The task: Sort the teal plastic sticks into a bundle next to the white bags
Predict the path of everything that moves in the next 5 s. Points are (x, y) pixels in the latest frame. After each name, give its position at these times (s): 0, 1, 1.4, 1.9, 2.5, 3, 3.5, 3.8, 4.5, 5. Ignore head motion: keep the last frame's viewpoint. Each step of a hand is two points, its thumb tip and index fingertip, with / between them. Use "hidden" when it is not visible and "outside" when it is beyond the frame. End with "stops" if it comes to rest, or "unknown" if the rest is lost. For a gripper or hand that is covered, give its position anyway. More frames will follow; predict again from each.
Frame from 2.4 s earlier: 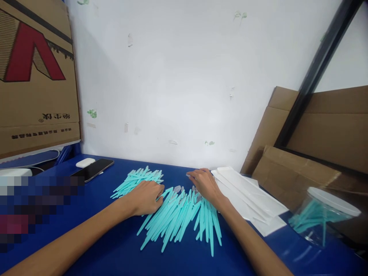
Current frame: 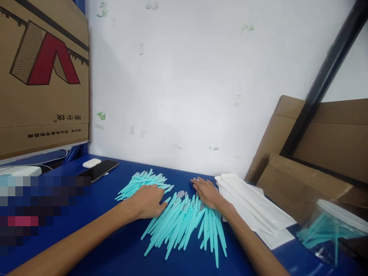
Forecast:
teal plastic stick: hidden (170, 190) (173, 191) (174, 186) (176, 186) (170, 179) hidden hidden hidden hidden
small clear plastic cap: hidden hidden (189, 191) (182, 184) (182, 186) (177, 178) hidden hidden hidden hidden
small clear plastic cap: hidden hidden hidden hidden hidden hidden hidden (194, 180) (187, 184) (185, 185)
left hand: (165, 202)/(158, 204) (164, 193)/(167, 193) (171, 192)/(172, 191) (171, 187)/(172, 187) (173, 188)/(176, 188) (168, 182)/(171, 180) (168, 190)/(162, 196) (170, 204)/(161, 210) (170, 186)/(171, 187) (172, 186)/(172, 189)
right hand: (196, 186)/(191, 181) (195, 188)/(188, 187) (189, 188)/(192, 190) (186, 186)/(181, 183) (184, 187)/(180, 186) (191, 181)/(186, 174) (196, 185)/(194, 182) (196, 182)/(193, 184) (188, 184)/(186, 181) (188, 185)/(184, 183)

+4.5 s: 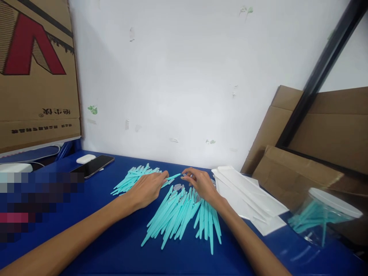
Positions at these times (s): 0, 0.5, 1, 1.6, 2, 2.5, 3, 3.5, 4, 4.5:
teal plastic stick: hidden hidden hidden hidden (165, 190) (166, 178) (169, 179) (171, 178) hidden hidden
left hand: (165, 180)/(167, 181) (168, 179)/(168, 183) (166, 179)/(167, 180) (168, 196)/(162, 197) (160, 194)/(159, 195) (156, 180)/(161, 181) (159, 180)/(163, 181) (165, 177)/(167, 178) (170, 196)/(161, 197) (167, 196)/(161, 201)
right hand: (184, 177)/(182, 175) (184, 178)/(180, 177) (181, 179)/(177, 174) (180, 186)/(176, 188) (181, 182)/(181, 183) (184, 178)/(181, 176) (183, 181)/(179, 179) (180, 180)/(177, 176) (178, 188)/(179, 190) (180, 186)/(180, 188)

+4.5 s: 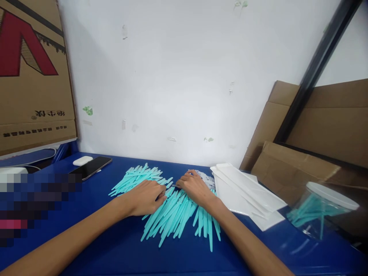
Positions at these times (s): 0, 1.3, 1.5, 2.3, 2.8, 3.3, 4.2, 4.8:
teal plastic stick: (163, 197) (169, 175) (169, 175) (167, 183) (169, 175) (169, 173) (165, 174) hidden
small clear plastic cap: (175, 185) (179, 172) (179, 172) (171, 182) (179, 173) (179, 171) (171, 173) hidden
left hand: (166, 196)/(160, 200) (165, 176)/(166, 175) (165, 176)/(166, 176) (169, 185)/(174, 175) (167, 177)/(170, 167) (167, 175)/(170, 167) (156, 176)/(168, 170) (161, 187)/(163, 188)
right hand: (179, 185)/(179, 187) (183, 173)/(182, 171) (183, 173)/(182, 171) (173, 181)/(171, 181) (182, 172)/(181, 171) (183, 170)/(181, 169) (197, 162)/(190, 158) (193, 162)/(190, 159)

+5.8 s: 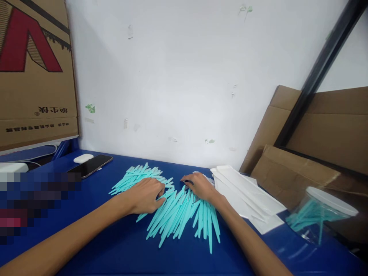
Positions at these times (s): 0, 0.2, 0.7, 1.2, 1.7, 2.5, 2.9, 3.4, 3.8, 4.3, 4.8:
left hand: (165, 198)/(159, 198) (164, 198)/(158, 199) (166, 193)/(161, 195) (167, 186)/(163, 187) (168, 187)/(162, 189) (169, 180)/(163, 184) (170, 181)/(165, 186) (170, 181)/(166, 185) (155, 171)/(152, 174) (167, 179)/(169, 176) (165, 177)/(167, 179)
right hand: (186, 181)/(180, 180) (189, 181)/(181, 182) (191, 178)/(182, 175) (187, 170)/(185, 169) (186, 173)/(184, 172) (187, 174)/(184, 173) (184, 179)/(182, 178) (181, 180)/(177, 175) (187, 171)/(186, 166) (189, 173)/(186, 173) (195, 185)/(194, 185)

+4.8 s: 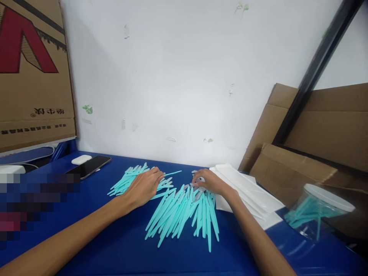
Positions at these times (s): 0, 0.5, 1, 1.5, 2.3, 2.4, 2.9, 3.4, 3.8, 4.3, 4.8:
teal plastic stick: hidden hidden hidden hidden hidden (164, 189) (168, 176) (169, 177) (170, 181) (160, 173) hidden
small clear plastic cap: hidden (187, 173) (184, 176) (177, 172) hidden hidden hidden hidden hidden hidden hidden
small clear plastic cap: hidden hidden hidden hidden hidden hidden (181, 177) (181, 175) (179, 179) (168, 170) hidden
left hand: (163, 176)/(166, 179) (165, 179)/(167, 176) (165, 179)/(169, 177) (161, 176)/(163, 174) (163, 193)/(158, 194) (163, 190)/(159, 192) (164, 177)/(164, 178) (164, 178)/(165, 180) (166, 180)/(167, 182) (155, 173)/(156, 174) (165, 196)/(159, 198)
right hand: (194, 184)/(193, 185) (190, 173)/(189, 174) (184, 177)/(185, 176) (182, 174)/(181, 167) (185, 186)/(185, 185) (185, 185)/(186, 185) (186, 176)/(185, 177) (185, 175)/(183, 176) (181, 177)/(179, 179) (184, 176)/(181, 175) (189, 181)/(189, 182)

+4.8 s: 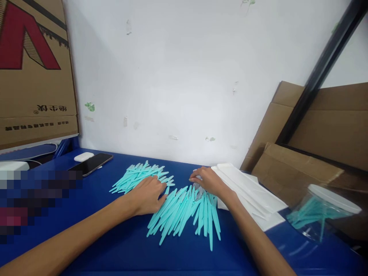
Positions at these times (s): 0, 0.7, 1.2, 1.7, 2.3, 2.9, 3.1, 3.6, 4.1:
teal plastic stick: hidden (164, 192) (170, 177) (169, 173) (173, 177) (174, 175) (173, 175) (173, 180) (159, 170)
small clear plastic cap: hidden hidden hidden (189, 173) (186, 174) (187, 173) (186, 172) (180, 178) (166, 169)
left hand: (166, 194)/(160, 196) (161, 193)/(158, 195) (166, 180)/(166, 180) (166, 176)/(169, 174) (166, 178)/(171, 176) (167, 177)/(171, 175) (167, 177)/(171, 175) (168, 179)/(174, 178) (157, 172)/(159, 169)
right hand: (190, 179)/(190, 181) (198, 182)/(193, 183) (196, 183)/(195, 184) (191, 173)/(187, 172) (187, 174)/(184, 170) (187, 173)/(186, 169) (188, 172)/(187, 169) (180, 177)/(179, 175) (196, 171)/(194, 172)

